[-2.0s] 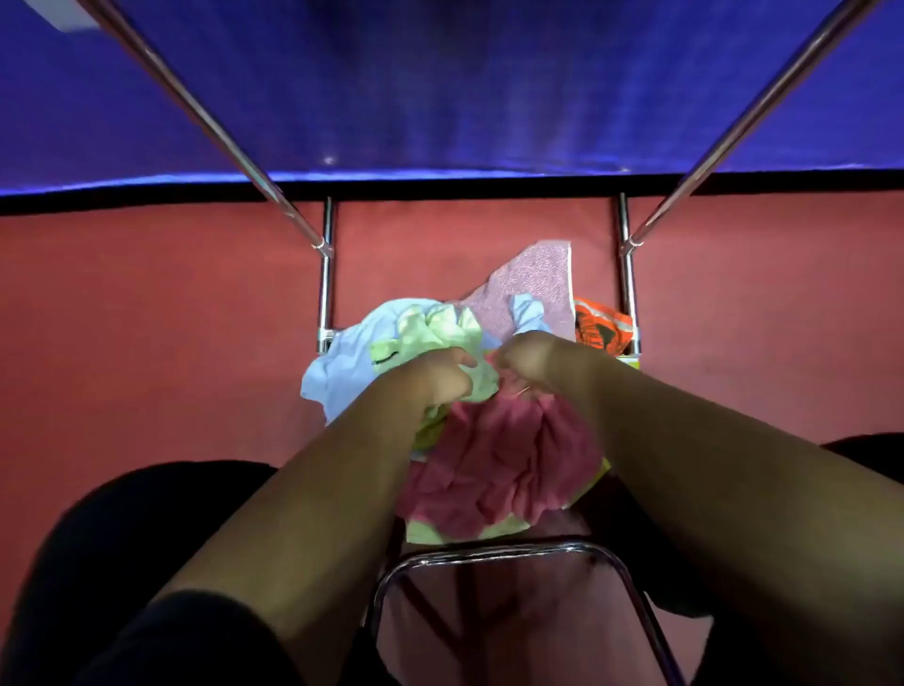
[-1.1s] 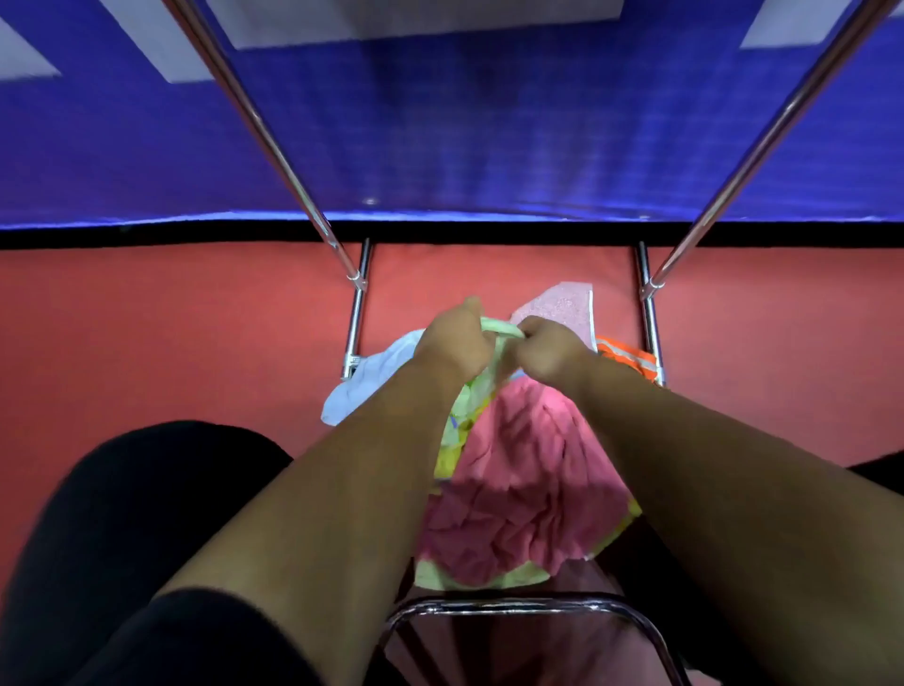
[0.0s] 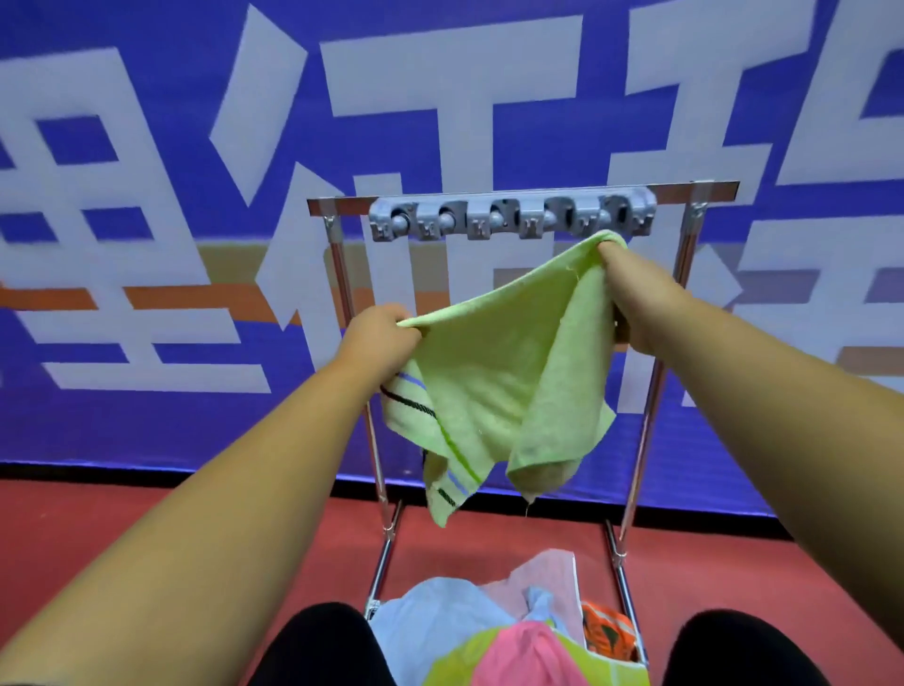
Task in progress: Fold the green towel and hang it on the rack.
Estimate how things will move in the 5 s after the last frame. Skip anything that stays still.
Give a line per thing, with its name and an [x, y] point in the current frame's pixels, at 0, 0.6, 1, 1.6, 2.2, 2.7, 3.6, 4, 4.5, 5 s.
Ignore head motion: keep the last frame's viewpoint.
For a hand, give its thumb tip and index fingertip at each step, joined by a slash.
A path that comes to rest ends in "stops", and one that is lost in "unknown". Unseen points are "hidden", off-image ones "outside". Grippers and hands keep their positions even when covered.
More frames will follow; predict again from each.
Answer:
light green striped towel: [506, 375] [478, 408] [490, 404] [479, 408] [446, 402] [469, 393] [457, 363] [465, 375] [457, 345] [465, 355]
left hand: [406, 335]/[407, 342] [482, 316]/[467, 318] [428, 279]/[425, 281] [479, 256]/[473, 257] [444, 280]/[431, 306] [368, 292]/[370, 302] [425, 249]/[434, 241] [425, 241]/[435, 236] [439, 226]/[439, 216] [453, 216]/[446, 237]
right hand: [595, 248]/[578, 277] [487, 334]/[488, 337] [521, 289]/[512, 302] [490, 247]/[487, 265] [513, 229]/[507, 247] [542, 212]/[543, 231] [463, 214]/[461, 214] [472, 224]/[478, 215] [465, 228]/[475, 219] [473, 217]/[478, 209]

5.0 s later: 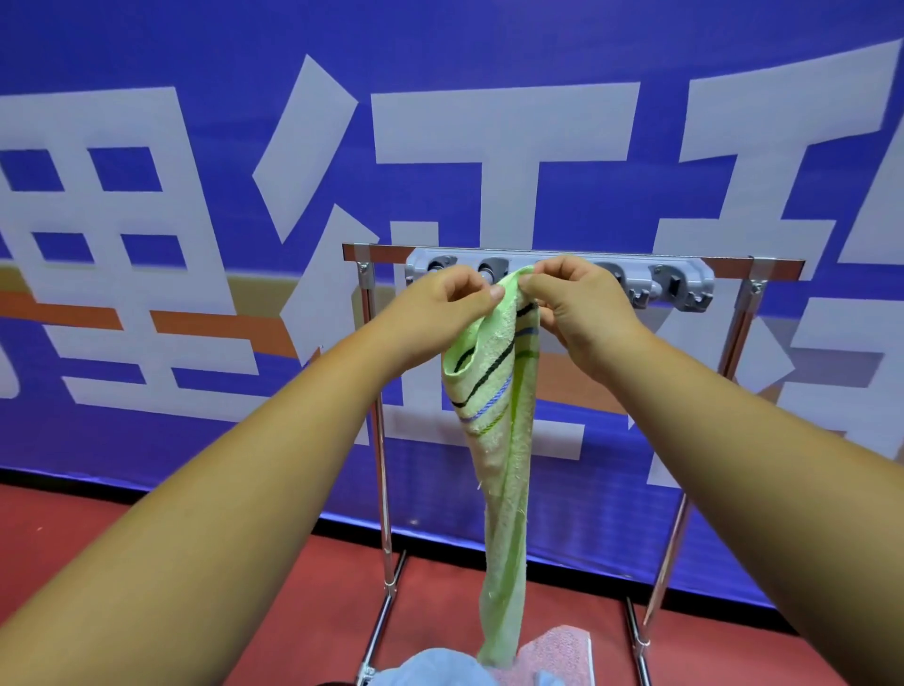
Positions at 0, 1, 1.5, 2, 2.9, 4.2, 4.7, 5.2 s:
light green striped towel: [501, 438] [480, 410] [464, 430] [470, 434] [477, 478] [474, 451] [485, 467] [492, 464]
left hand: [500, 288]/[490, 308] [449, 257]/[443, 247] [419, 238]/[418, 215] [417, 224]/[414, 225] [458, 293]/[462, 286] [490, 320]/[486, 317] [485, 285]/[488, 292] [459, 310]/[472, 342]
right hand: [521, 288]/[528, 281] [567, 252]/[561, 240] [545, 249]/[540, 245] [537, 243]/[534, 241] [496, 291]/[496, 287] [517, 258]/[496, 256] [526, 298]/[464, 351] [482, 395]/[472, 401]

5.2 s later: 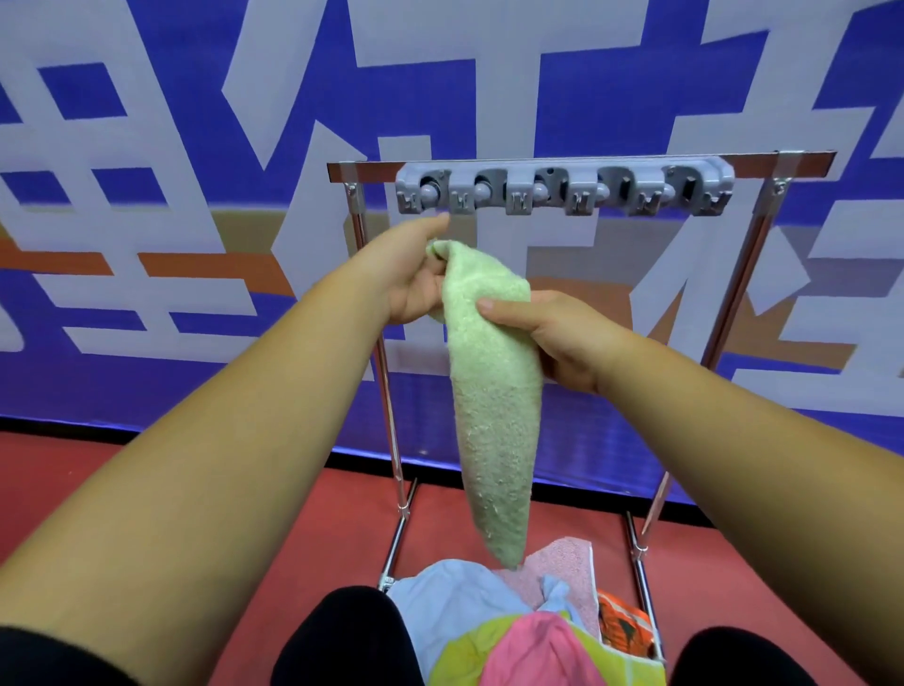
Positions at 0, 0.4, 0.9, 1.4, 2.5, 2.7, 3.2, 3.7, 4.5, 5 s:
light green striped towel: [494, 382] [476, 400] [495, 400] [474, 392] [475, 357] [399, 346] [427, 287] [403, 204] [409, 274] [413, 284]
left hand: [455, 223]/[470, 260] [465, 327]/[491, 366] [506, 337]/[517, 334] [480, 318]/[497, 336] [415, 257]/[420, 252] [385, 232]/[390, 223] [345, 193]/[344, 190] [343, 210]/[349, 205] [390, 331]/[393, 330] [412, 381]/[408, 383]
right hand: [482, 311]/[472, 320] [506, 300]/[484, 306] [556, 358]/[526, 361] [529, 333]/[495, 318] [512, 271]/[510, 282] [484, 258]/[492, 274] [451, 194]/[445, 201] [449, 214]/[442, 210] [428, 328]/[442, 336] [436, 400]/[447, 402]

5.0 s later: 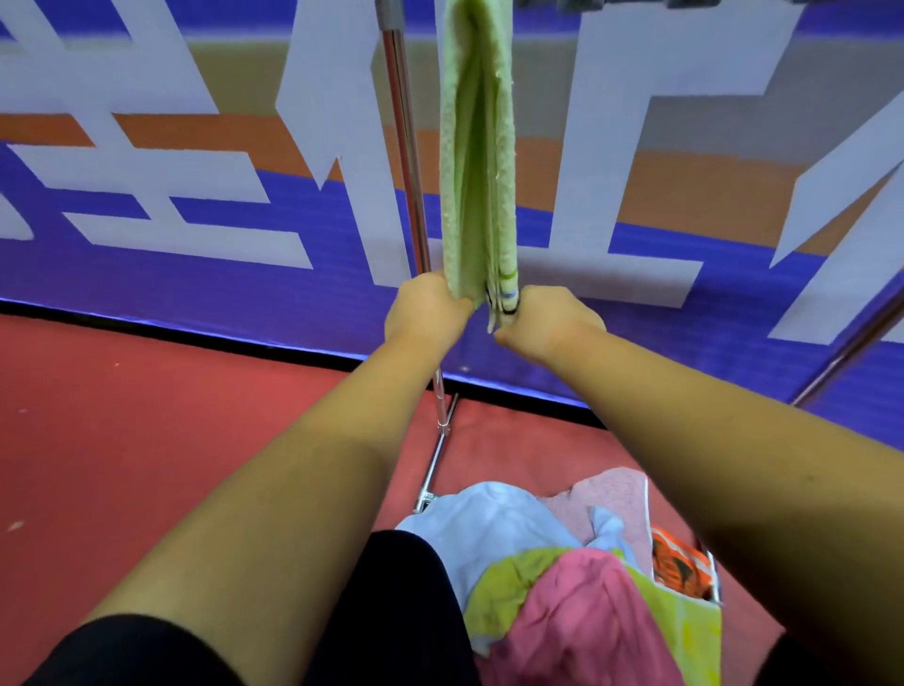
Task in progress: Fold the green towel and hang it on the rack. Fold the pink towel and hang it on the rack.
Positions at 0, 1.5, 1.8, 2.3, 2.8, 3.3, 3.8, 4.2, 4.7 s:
light green striped towel: [477, 156] hidden hidden [475, 129] stops
pink towel: [586, 622] [584, 634] [610, 601] [644, 628] [619, 572] [638, 566] [682, 576] [763, 514] outside
left hand: [468, 301]/[463, 303] [566, 578]/[564, 576] [571, 503]/[577, 507] [582, 478]/[604, 430] [625, 369]/[571, 309] [574, 277]/[574, 290] [608, 258]/[598, 238] [553, 192]/[515, 230] [478, 281]/[496, 276]
right hand: [500, 329]/[515, 332] [583, 557]/[579, 559] [585, 514]/[585, 516] [606, 438]/[595, 448] [637, 374]/[628, 319] [611, 311]/[595, 306] [667, 186]/[684, 180] [823, 21]/[809, 66] [898, 1]/[869, 7]

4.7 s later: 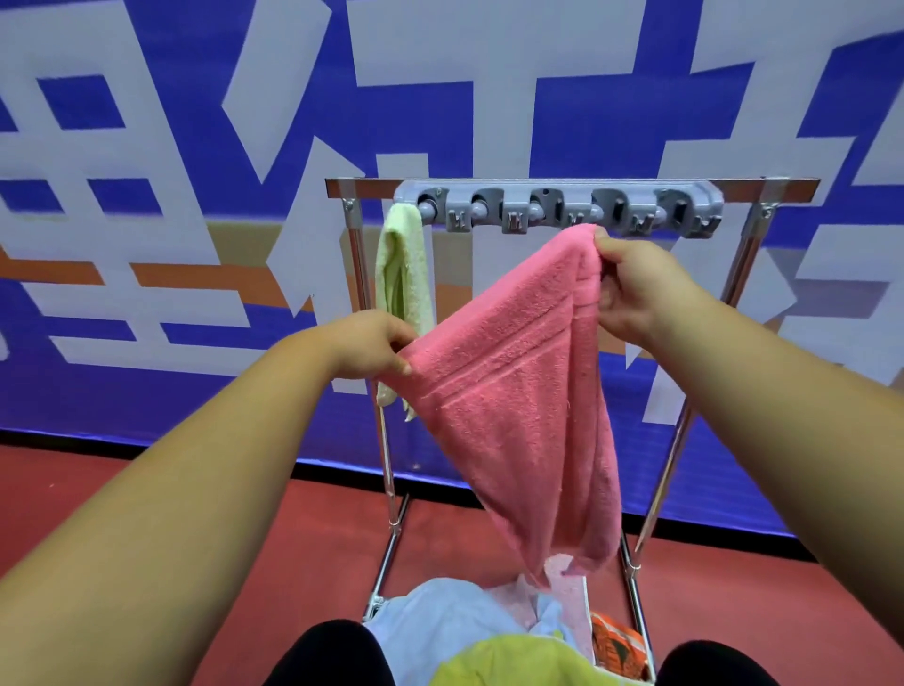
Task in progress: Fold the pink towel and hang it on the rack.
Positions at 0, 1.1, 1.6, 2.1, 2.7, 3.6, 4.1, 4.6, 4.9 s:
pink towel: [530, 396] [508, 420] [526, 403] [489, 425] [483, 391] [471, 471] [485, 416] [489, 419] [494, 435]
left hand: [405, 375]/[415, 372] [432, 358]/[456, 364] [457, 291]/[431, 291] [449, 254]/[451, 237] [430, 231]/[428, 232] [473, 270]/[474, 270] [483, 265]/[482, 250] [488, 255]/[483, 260] [497, 246]/[501, 242]
right hand: [582, 245]/[567, 248] [515, 256]/[515, 260] [563, 247]/[566, 249] [564, 248]/[560, 248] [553, 224]/[542, 239] [491, 266]/[482, 284] [489, 252]/[488, 258] [510, 231]/[502, 234] [530, 222]/[530, 215]

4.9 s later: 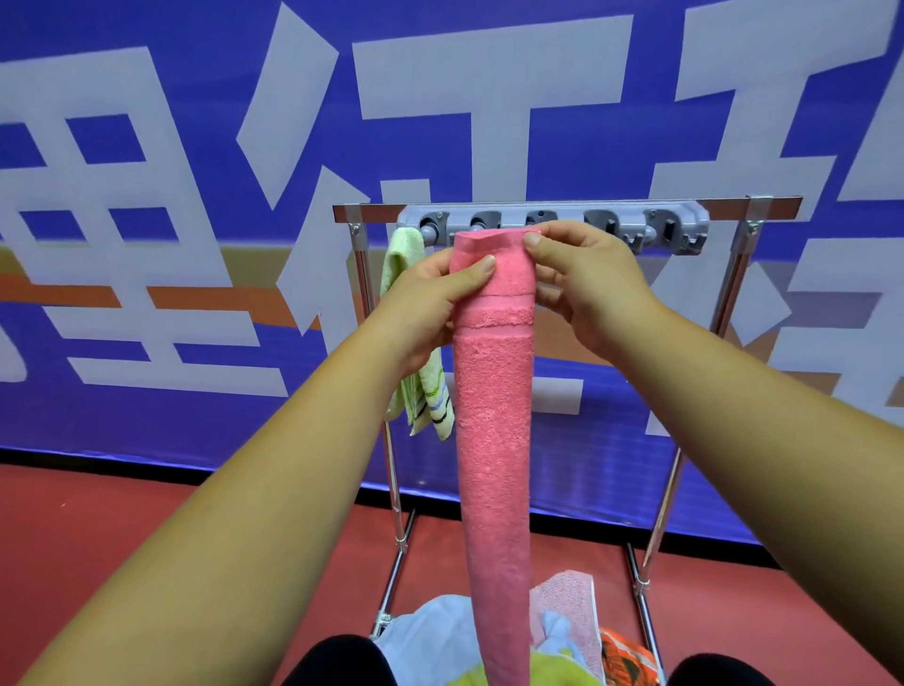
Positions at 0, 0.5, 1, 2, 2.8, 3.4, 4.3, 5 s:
pink towel: [494, 446] [492, 396] [505, 456] [502, 429] [547, 450] [506, 403] [449, 310] [400, 243]
left hand: [494, 268]/[498, 263] [484, 214]/[488, 215] [459, 283]/[496, 348] [494, 330]/[502, 330] [530, 369]/[511, 353] [485, 296]/[485, 297] [316, 200]/[326, 187] [347, 267]/[352, 267]
right hand: [524, 245]/[524, 238] [482, 343]/[471, 354] [490, 332]/[483, 341] [506, 388]/[538, 311] [546, 327]/[544, 343] [532, 299]/[524, 294] [468, 212]/[465, 215] [462, 265]/[440, 235]

